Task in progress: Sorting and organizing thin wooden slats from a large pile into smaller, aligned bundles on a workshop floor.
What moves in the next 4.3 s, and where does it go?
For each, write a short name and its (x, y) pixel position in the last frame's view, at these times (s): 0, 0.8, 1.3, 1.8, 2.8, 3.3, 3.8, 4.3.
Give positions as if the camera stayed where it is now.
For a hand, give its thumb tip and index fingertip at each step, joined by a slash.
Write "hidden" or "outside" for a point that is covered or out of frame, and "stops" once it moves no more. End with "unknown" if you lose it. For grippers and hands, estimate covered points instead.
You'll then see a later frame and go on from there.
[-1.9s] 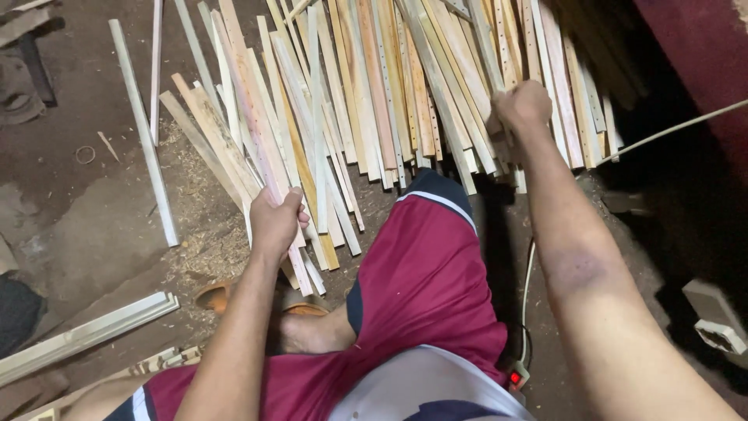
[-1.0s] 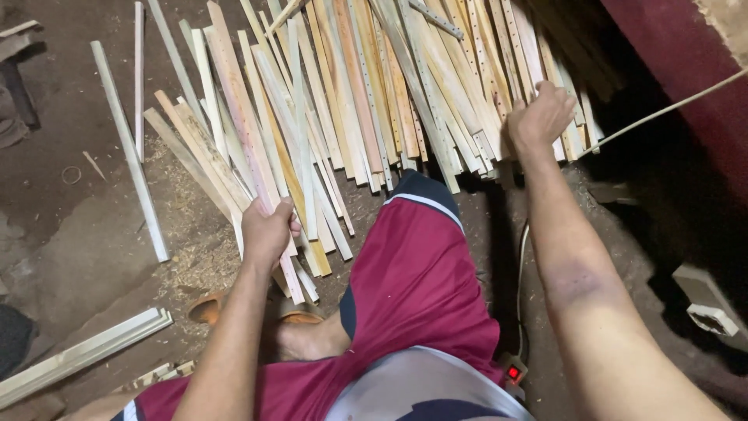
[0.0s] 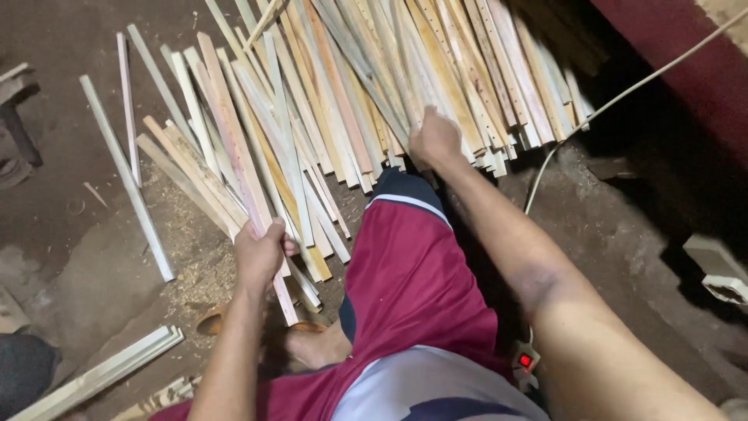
bundle of drilled wooden slats: (248, 181) (245, 185) (231, 187) (185, 210) (156, 242) (152, 241) (159, 247) (154, 239)
long grey wooden slat: (368, 76) (368, 76) (361, 120) (320, 139) (299, 148) stops
left hand: (279, 220)/(279, 225) (276, 209)/(280, 214) (249, 184)/(254, 189) (215, 221)/(220, 228) (153, 212)/(158, 205) (146, 216)/(156, 207) (147, 217)/(158, 209) (152, 217)/(161, 207)
right hand: (416, 131)/(430, 112) (421, 146)/(420, 145) (418, 129)/(418, 132) (371, 189)/(374, 176) (330, 250)/(354, 252) (336, 213)/(346, 209) (338, 262)/(345, 261) (323, 269)/(340, 262)

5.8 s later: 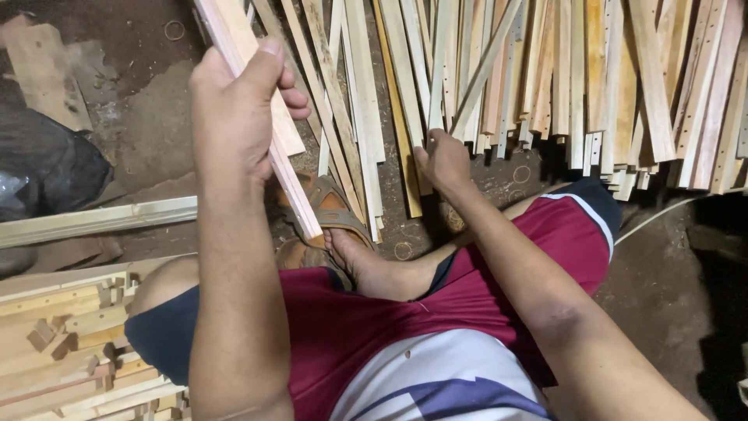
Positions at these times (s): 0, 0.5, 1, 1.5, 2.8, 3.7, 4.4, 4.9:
bundle of drilled wooden slats: (248, 72) (245, 68) (237, 59) (249, 76) (337, 93) (346, 101) (341, 91) (385, 85)
left hand: (272, 46)/(271, 45) (266, 41)/(274, 48) (257, 33)/(261, 34) (261, 36)/(267, 41) (357, 133)/(347, 137) (368, 140)/(357, 146) (371, 143)/(346, 140) (409, 129)/(398, 116)
right hand: (418, 151)/(433, 132) (338, 167)/(348, 166) (363, 143)/(370, 154) (423, 125)/(415, 126) (417, 154)/(413, 158) (481, 115)/(483, 114) (550, 108)/(545, 111) (419, 187)/(408, 196)

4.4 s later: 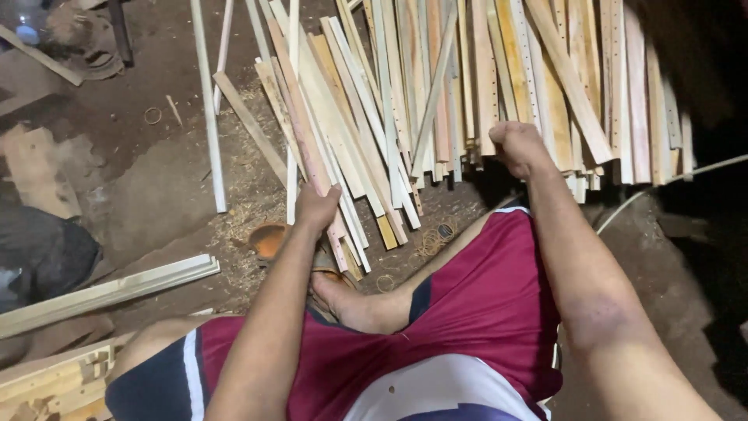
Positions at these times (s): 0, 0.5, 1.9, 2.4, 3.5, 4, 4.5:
bundle of drilled wooden slats: (309, 146) (342, 137) (344, 141) (378, 174) (230, 176) (236, 171) (258, 171)
pinkish drilled wooden slat: (439, 82) (439, 82) (409, 131) hidden hidden hidden hidden
pale pink wooden slat: hidden (300, 125) (300, 125) (300, 125) (300, 125) (291, 148) hidden
left hand: (342, 188)/(320, 188) (369, 171)/(359, 161) (343, 162)/(358, 172) (388, 200)/(378, 197) (223, 115)/(222, 123) (252, 153)/(239, 146) (273, 153)/(262, 159)
right hand: (495, 134)/(492, 137) (389, 221)/(381, 231) (402, 217)/(394, 223) (368, 259)/(371, 259) (341, 226)/(348, 232) (350, 224)/(351, 221) (348, 226)/(351, 222)

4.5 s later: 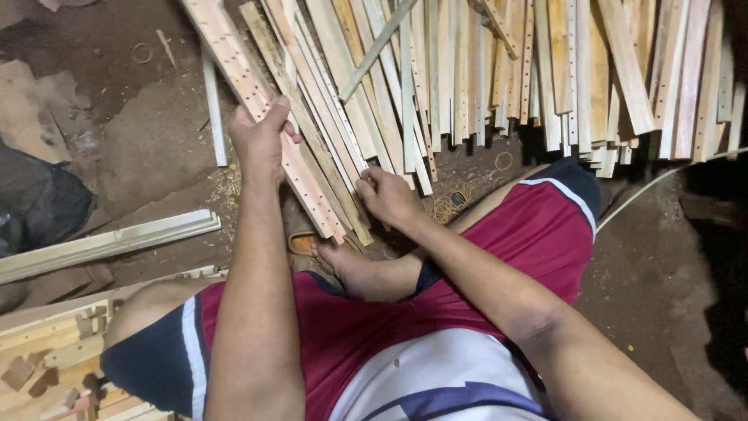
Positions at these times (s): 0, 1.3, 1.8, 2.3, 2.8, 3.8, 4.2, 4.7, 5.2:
bundle of drilled wooden slats: (263, 117) (283, 71) (291, 68) (285, 62) (277, 65) (283, 61) (299, 76) (311, 82) (320, 74)
thin tan drilled slat: (493, 21) outside outside (327, 2) hidden hidden hidden hidden hidden
orange-brown wooden slat: hidden hidden hidden hidden (456, 25) (453, 45) (435, 84) (447, 84) hidden
left hand: (280, 97)/(268, 104) (303, 37)/(293, 25) (315, 49)/(301, 48) (323, 73)/(297, 70) (310, 52)/(306, 65) (311, 52)/(306, 63) (328, 67)/(323, 76) (339, 84)/(334, 88) (355, 90)/(344, 90)
right hand: (358, 184)/(361, 180) (505, 29)/(508, 17) (484, 53)/(481, 62) (363, 189)/(357, 172) (336, 193)/(331, 167) (429, 119)/(444, 117) (412, 185)/(397, 166) (445, 159)/(425, 156) (369, 191)/(360, 207)

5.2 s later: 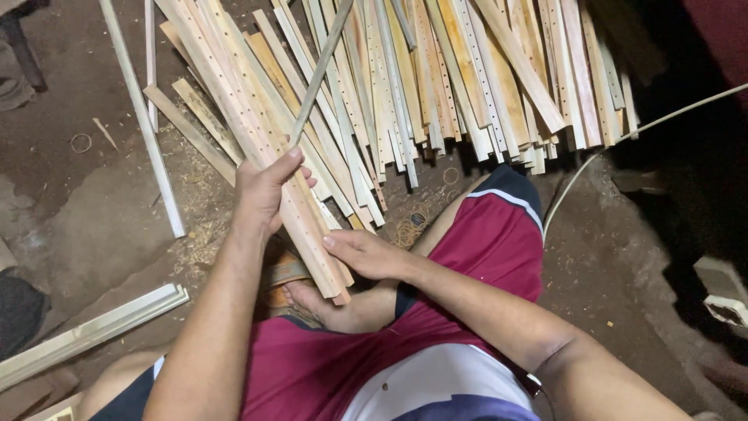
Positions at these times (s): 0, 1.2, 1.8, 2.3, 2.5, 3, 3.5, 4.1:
bundle of drilled wooden slats: (259, 146) (256, 120) (259, 126) (261, 124) (259, 129) (265, 124) (263, 126) (265, 135)
left hand: (296, 154)/(287, 154) (302, 156)/(291, 155) (302, 164)/(291, 160) stops
right hand: (329, 243)/(324, 260) (511, 83)/(527, 80) (540, 100)/(556, 94) (520, 106)/(539, 85) (514, 108)/(525, 95) (430, 141)/(451, 136) (489, 125)/(518, 106) (514, 76)/(519, 78)

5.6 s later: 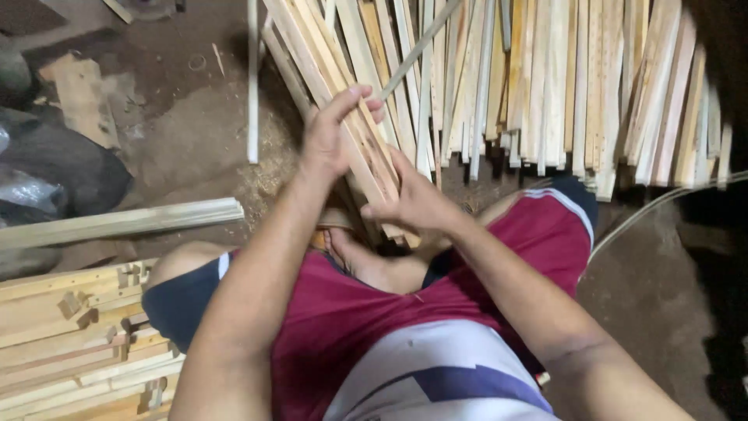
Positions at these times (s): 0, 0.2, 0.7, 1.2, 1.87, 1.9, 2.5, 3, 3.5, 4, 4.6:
bundle of drilled wooden slats: (337, 99) (331, 103) (316, 111) (316, 129) (340, 69) (342, 71) (393, 115) (392, 94) (278, 60) (322, 123) (314, 91)
left hand: (355, 93)/(361, 95) (338, 84)/(342, 88) (298, 61)/(303, 58) (324, 91)/(313, 75) (370, 109)/(353, 90) (373, 104)/(355, 83) (431, 125)/(422, 97) (431, 73)/(417, 26) (261, 0)/(239, 3) (371, 109)/(372, 78) (345, 66)/(328, 41)
right hand: (364, 219)/(375, 155) (374, 219)/(370, 172) (472, 130)/(423, 134) (409, 233)/(413, 234) (430, 122)/(427, 116) (431, 112)/(428, 107) (448, 30)/(424, 48) (414, 97)/(391, 98) (398, 197)/(401, 151) (450, 147)/(462, 137) (439, 214)/(444, 209)

